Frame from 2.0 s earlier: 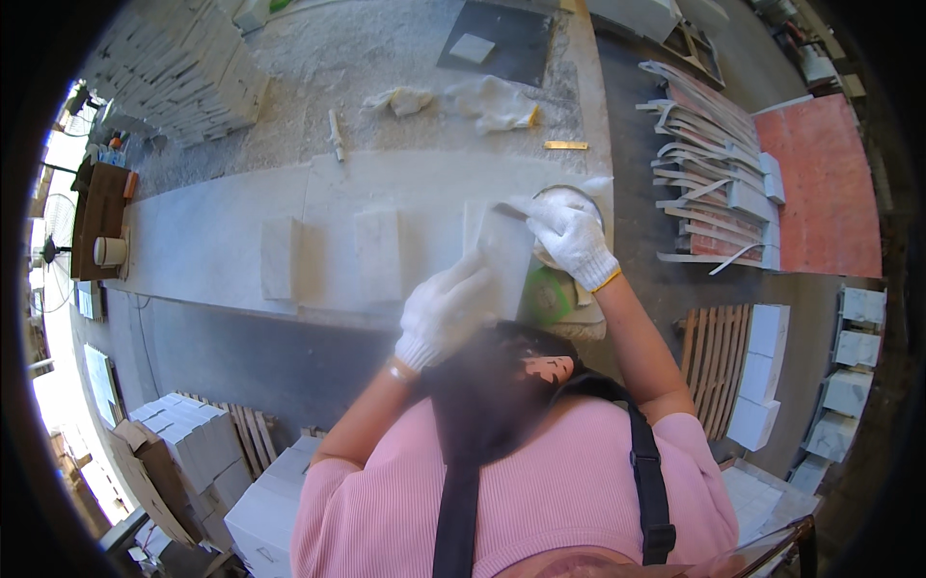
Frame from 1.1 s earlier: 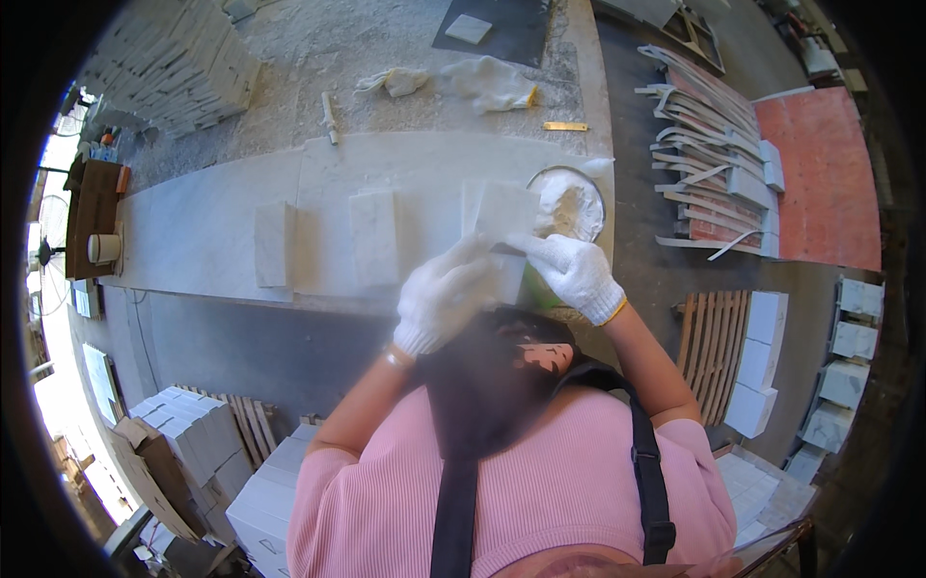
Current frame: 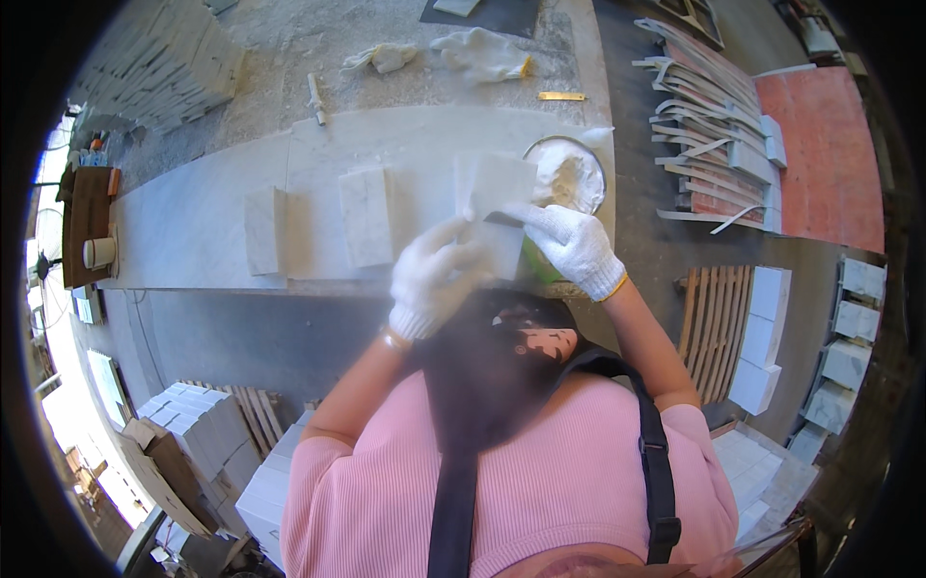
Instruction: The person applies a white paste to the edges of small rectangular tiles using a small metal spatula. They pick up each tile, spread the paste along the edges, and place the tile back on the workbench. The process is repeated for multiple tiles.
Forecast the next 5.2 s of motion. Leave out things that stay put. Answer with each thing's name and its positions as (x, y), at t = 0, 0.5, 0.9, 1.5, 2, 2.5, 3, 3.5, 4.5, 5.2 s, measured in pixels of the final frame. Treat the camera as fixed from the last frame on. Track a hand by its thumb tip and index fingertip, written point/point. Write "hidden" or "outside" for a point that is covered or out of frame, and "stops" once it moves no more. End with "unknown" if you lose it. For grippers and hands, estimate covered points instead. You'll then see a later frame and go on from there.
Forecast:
small metal spatula: (506, 220) (508, 241) (511, 243) (510, 243) (549, 260) (647, 279) (642, 240) (617, 247) (606, 234) (668, 239)
left hand: (487, 276)/(478, 252) (485, 273)/(477, 252) (484, 273)/(475, 252) (482, 275)/(475, 246) (456, 264)/(447, 257) (456, 243)/(459, 199) (511, 335)/(530, 287) (456, 198)/(447, 143) (515, 307)/(529, 281) (594, 344)/(625, 319)
right hand: (533, 233)/(512, 209) (538, 253)/(515, 232) (541, 258)/(516, 236) (539, 256)/(516, 235) (572, 272)/(558, 244) (647, 286)/(652, 270) (647, 257)/(641, 246) (628, 250)/(615, 243) (617, 245)/(612, 235) (672, 262)/(677, 234)

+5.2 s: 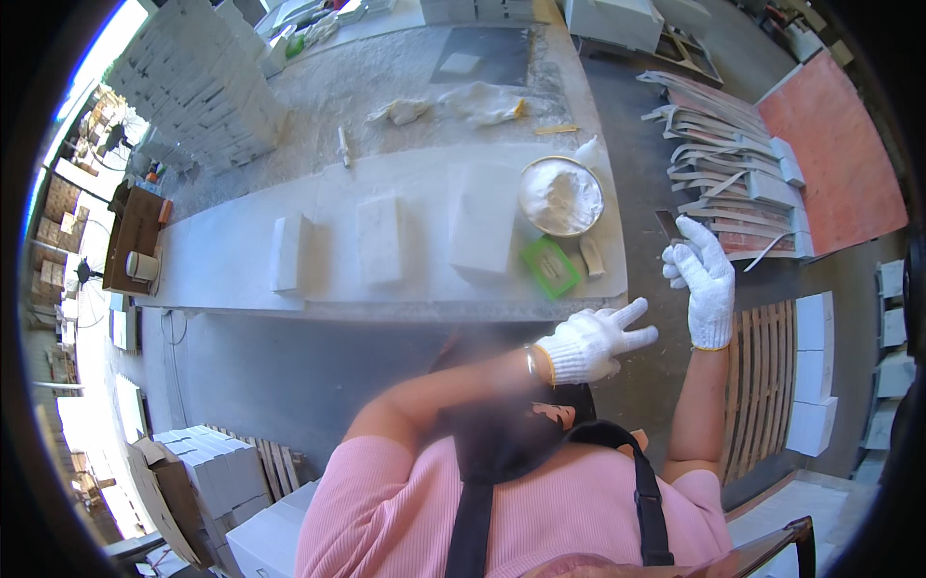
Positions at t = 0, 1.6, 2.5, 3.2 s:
small metal spatula: (670, 227) (494, 178) (500, 245) (539, 216)
left hand: (616, 365)/(647, 332) (487, 275)/(469, 227) (482, 273)/(459, 225) (475, 274)/(465, 245)
right hand: (680, 248)/(679, 222) (514, 186)/(499, 167) (523, 253)/(509, 230) (551, 236)/(541, 212)

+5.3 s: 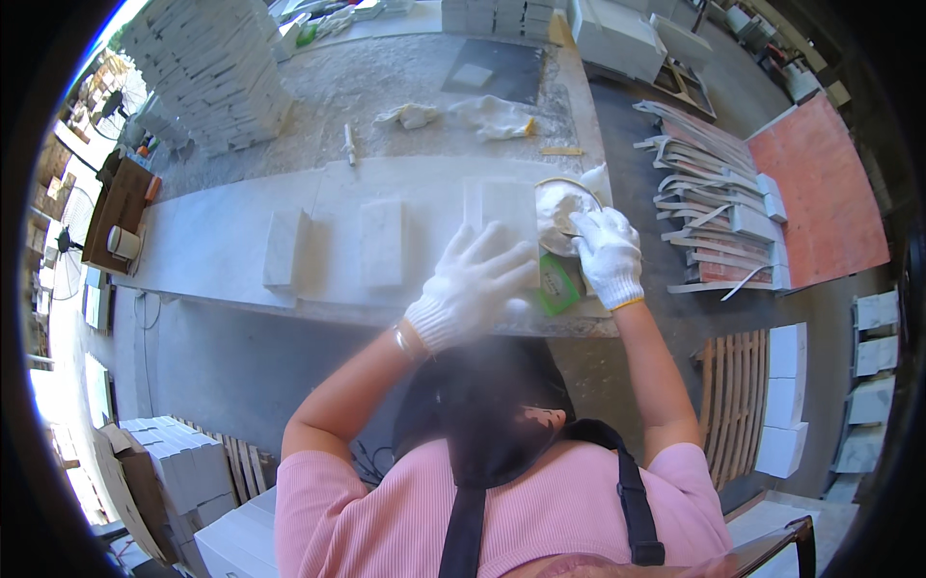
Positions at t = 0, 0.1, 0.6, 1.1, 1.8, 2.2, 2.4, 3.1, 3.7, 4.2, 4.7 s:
small whitish sanding pad: (590, 279) (590, 279) (590, 279) (593, 270) (511, 233) (520, 255) (508, 220) (503, 214) (496, 191) (507, 235) (524, 237)
left hand: (514, 291)/(526, 255) (517, 305)/(532, 268) (525, 289)/(542, 243) (531, 269)/(544, 230) (507, 289)/(487, 225) (506, 289)/(489, 226) (505, 290)/(487, 227) (506, 292)/(491, 231) (509, 292)/(494, 231) (506, 290)/(489, 231) (507, 290)/(485, 229)
right hand: (582, 237)/(577, 224) (587, 234)/(583, 220) (592, 294)/(603, 274) (605, 280)/(607, 274) (551, 250)/(520, 234) (560, 280)/(533, 263) (543, 238)/(516, 218) (541, 234)/(516, 222) (528, 210)/(513, 204) (555, 262)/(529, 248) (560, 271)/(531, 253)

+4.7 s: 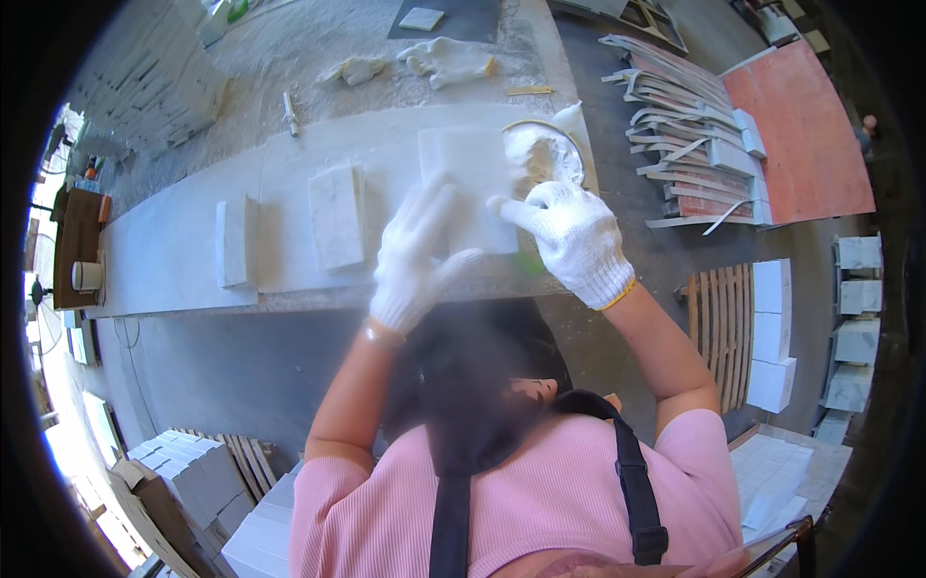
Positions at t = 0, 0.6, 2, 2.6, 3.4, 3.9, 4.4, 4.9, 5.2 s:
white rectangular marble tile: (479, 192) (479, 192) (479, 192) (484, 207) (603, 299) (596, 296) (587, 291) (592, 304) (593, 306)
small whitish sanding pad: (496, 205) (466, 144) (571, 230) hidden hidden hidden hidden hidden hidden
left hand: (481, 255)/(448, 188) (474, 251)/(449, 189) (434, 257)/(403, 219) (466, 257)/(425, 214) (586, 320)/(582, 282) (580, 321)/(578, 284) (574, 319)/(571, 278) (578, 320)/(576, 282) (580, 316)/(582, 283)
right hand: (539, 229)/(504, 212) (486, 149)/(467, 147) (576, 245)/(580, 239) (524, 234)/(509, 226) (634, 336)/(623, 318) (590, 325)/(597, 284) (576, 322)/(577, 291) (624, 281)/(623, 256) (612, 296)/(602, 273)

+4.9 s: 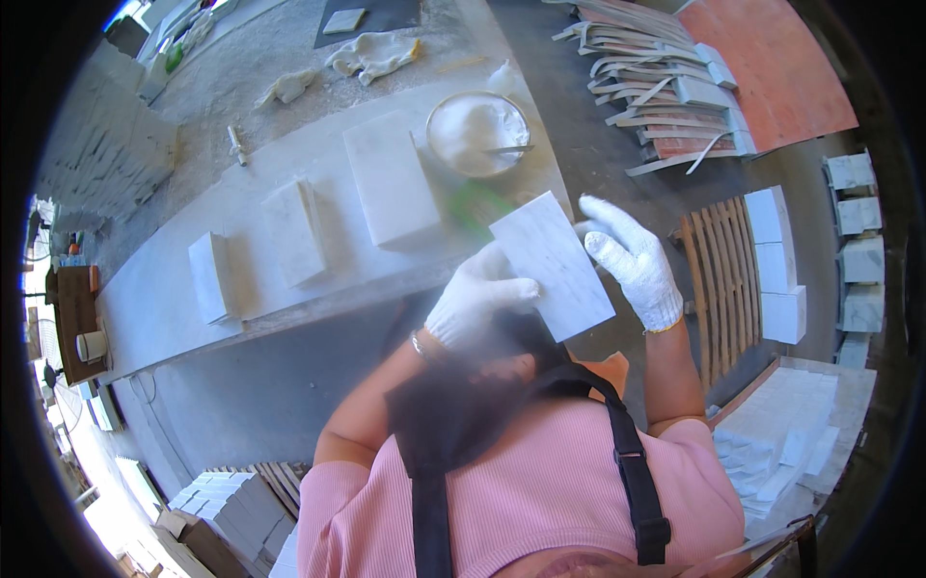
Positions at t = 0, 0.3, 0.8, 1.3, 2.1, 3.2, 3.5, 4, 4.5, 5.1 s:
white rectangular marble tile: (551, 266) (553, 268) (553, 269) (552, 264) (496, 201) (291, 236) stops
left hand: (541, 286)/(537, 246) (540, 282)/(544, 246) (523, 260)/(535, 253) (522, 238)/(538, 226) (449, 187)/(466, 171) (306, 212)/(270, 188) (407, 222)/(406, 171) (345, 144)/(320, 116) (396, 234)/(349, 191) (381, 225)/(355, 177)
right hand: (587, 235)/(585, 209) (577, 254)/(565, 231) (579, 254)/(564, 233) (581, 263)/(571, 240) (560, 298)/(596, 207) (501, 229)/(499, 183) (471, 208)/(462, 175) (536, 156)/(540, 129) (521, 155)/(524, 148) (538, 154)/(537, 140)

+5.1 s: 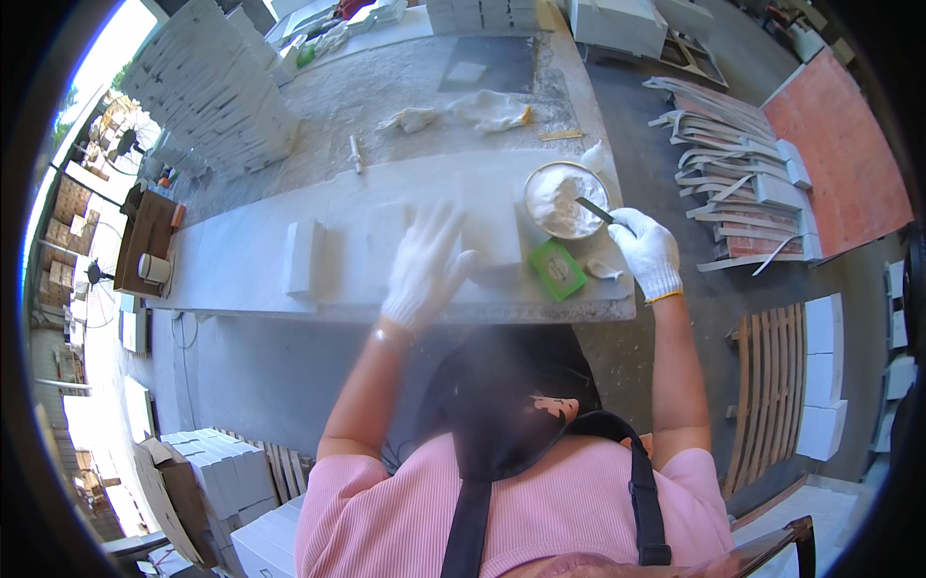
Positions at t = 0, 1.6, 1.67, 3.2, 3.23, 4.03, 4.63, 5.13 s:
small whitish sanding pad: (602, 269) (602, 269) (602, 269) (503, 203) (501, 195) (502, 203) (500, 190) (603, 269)
left hand: (471, 256)/(459, 211) (491, 291)/(500, 261) (490, 291)/(499, 262) (498, 289)/(504, 261) (497, 289)/(504, 260) (495, 289)/(500, 261) (490, 290)/(502, 259) (447, 282)/(442, 258)
right hand: (614, 228)/(616, 216) (618, 299)/(620, 276) (614, 298)/(615, 276) (513, 201)/(499, 203) (514, 195)/(499, 196) (522, 210)/(502, 203) (519, 198)/(513, 194) (609, 281)/(611, 269)

